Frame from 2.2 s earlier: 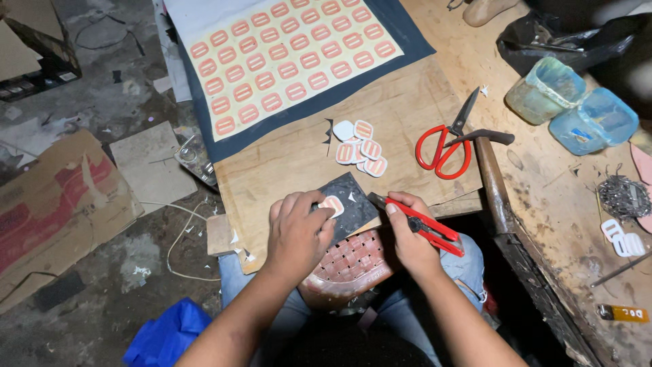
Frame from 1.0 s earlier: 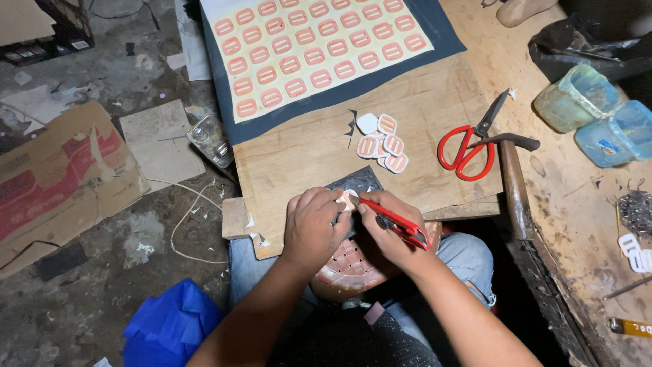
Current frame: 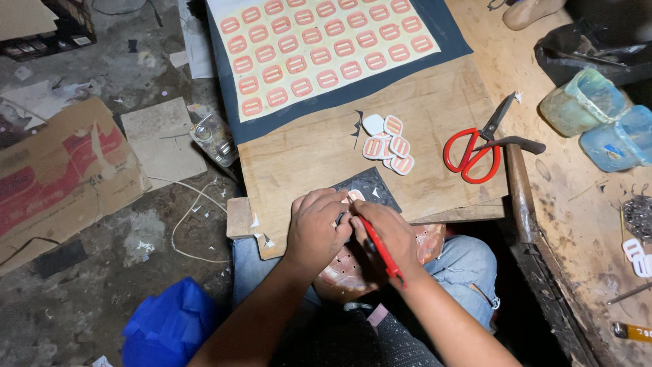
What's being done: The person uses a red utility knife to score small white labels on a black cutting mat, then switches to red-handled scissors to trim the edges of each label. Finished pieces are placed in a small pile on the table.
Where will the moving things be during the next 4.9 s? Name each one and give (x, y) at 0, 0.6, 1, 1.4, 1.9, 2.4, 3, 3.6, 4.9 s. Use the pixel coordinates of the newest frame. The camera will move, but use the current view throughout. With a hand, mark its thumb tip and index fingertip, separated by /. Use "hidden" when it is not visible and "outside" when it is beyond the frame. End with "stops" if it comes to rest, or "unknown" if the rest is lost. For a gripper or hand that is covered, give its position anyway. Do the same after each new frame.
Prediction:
red utility knife: (378, 245) (399, 241) (392, 244) (394, 241) (418, 169) (438, 161) stops
red-handled scissors: (479, 145) (479, 145) (479, 145) (479, 145) (479, 145) (479, 145) (479, 145) (477, 140) (412, 303)
wooden-handled hammer: (520, 181) (520, 181) (520, 181) (520, 181) (520, 181) (520, 181) (543, 186) (564, 209) (564, 209)
small white label with orange print: (354, 198) (358, 200) (355, 201) (354, 201) (350, 197) (344, 201) (337, 203) (335, 201) (355, 230)
left hand: (348, 218)/(346, 208) (348, 214)/(349, 197) (345, 200)/(340, 188) (344, 202)/(338, 194) (342, 200)/(345, 192) (335, 201)/(343, 195) (335, 209)/(338, 193) (332, 204)/(330, 183) (341, 227)/(348, 216)
right hand: (354, 219)/(357, 204) (370, 225)/(371, 209) (363, 226)/(366, 211) (364, 222)/(365, 212) (416, 156)/(411, 134) (446, 159)/(448, 142) (531, 185)/(545, 165) (454, 143)/(486, 132) (407, 309)/(392, 297)

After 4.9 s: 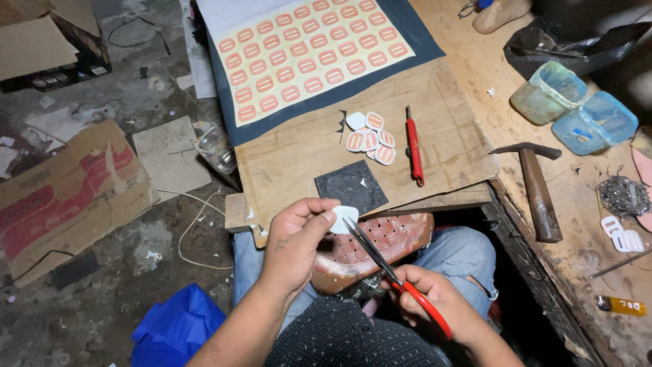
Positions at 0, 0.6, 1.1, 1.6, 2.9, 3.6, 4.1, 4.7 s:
red-handled scissors: (397, 281) (394, 285) (390, 281) (392, 282) (390, 281) (385, 280) stops
right hand: (400, 296)/(386, 288) (396, 302)/(393, 298) (402, 296)/(379, 295) (407, 295)/(384, 299) (396, 293)/(378, 291) (386, 292)/(378, 292) stops

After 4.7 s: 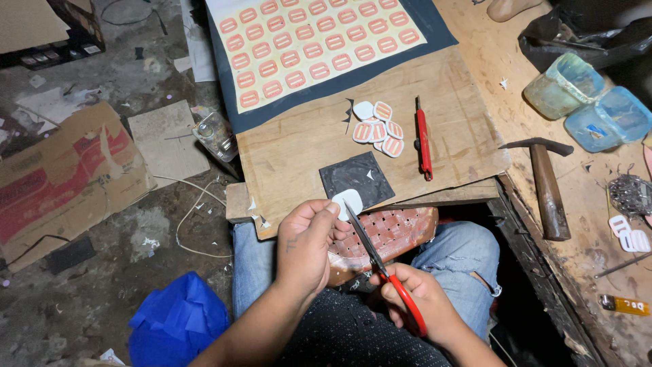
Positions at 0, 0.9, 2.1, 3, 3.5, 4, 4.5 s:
red-handled scissors: (387, 276) (395, 276) (394, 279) (382, 267) (384, 268) (384, 266) (387, 263)
right hand: (384, 287)/(374, 284) (395, 289)/(382, 285) (392, 297)/(383, 287) (379, 292)/(384, 275) (380, 292)/(385, 273) (375, 290)/(388, 266) (379, 288)/(396, 260)

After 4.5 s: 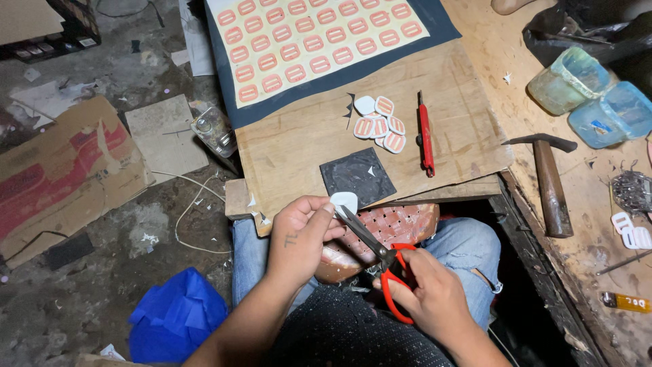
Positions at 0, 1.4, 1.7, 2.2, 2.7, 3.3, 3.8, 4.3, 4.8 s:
red-handled scissors: (387, 260) (395, 248) (396, 250) (390, 258) (390, 263) stops
small white label with orange print: (344, 204) hidden hidden (322, 141) stops
small white label with orange print: hidden (362, 130) (349, 132) (356, 187) (357, 193) (355, 197) stops
left hand: (329, 206)/(336, 205) (364, 143)/(361, 126) (348, 136)/(347, 121) (346, 184)/(351, 175) (345, 187)/(354, 180) (343, 192)/(352, 185) (339, 193)/(339, 186) stops
right hand: (380, 285)/(397, 257) (386, 268)/(394, 255) (387, 269)/(390, 256) (391, 270)/(373, 263) (391, 275)/(377, 271) (388, 280)/(382, 277) stops

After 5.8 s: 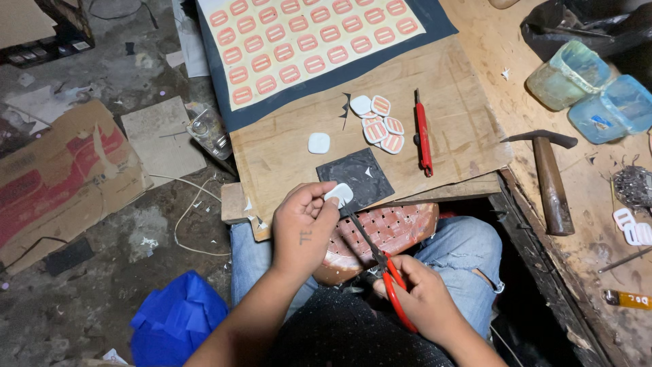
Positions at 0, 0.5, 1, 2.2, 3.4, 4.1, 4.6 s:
left hand: (336, 201)/(335, 185) (338, 206)/(342, 193) (339, 204)/(343, 193) (330, 197)/(336, 195) (332, 198)/(339, 203) (331, 195)/(337, 198) (338, 200)/(345, 204)

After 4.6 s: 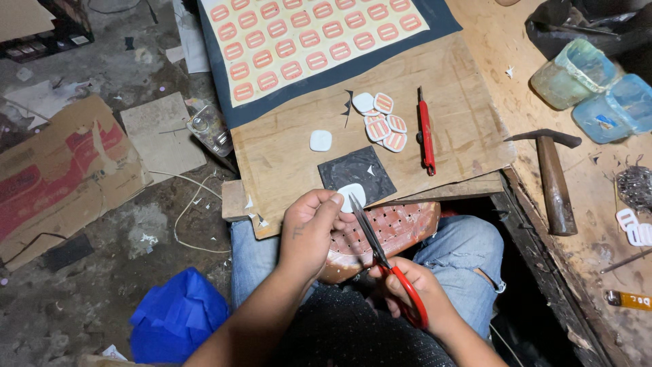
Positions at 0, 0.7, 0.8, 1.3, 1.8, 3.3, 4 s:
small white label with orange print: (351, 197) (351, 198) (351, 198) (348, 202) (347, 204) (346, 197) (321, 171)
left hand: (339, 199)/(346, 202) (338, 198)/(345, 208) (338, 198)/(346, 206) (337, 197)/(345, 196) (337, 199)/(345, 201) (340, 202)/(336, 203) (315, 176)/(312, 168)

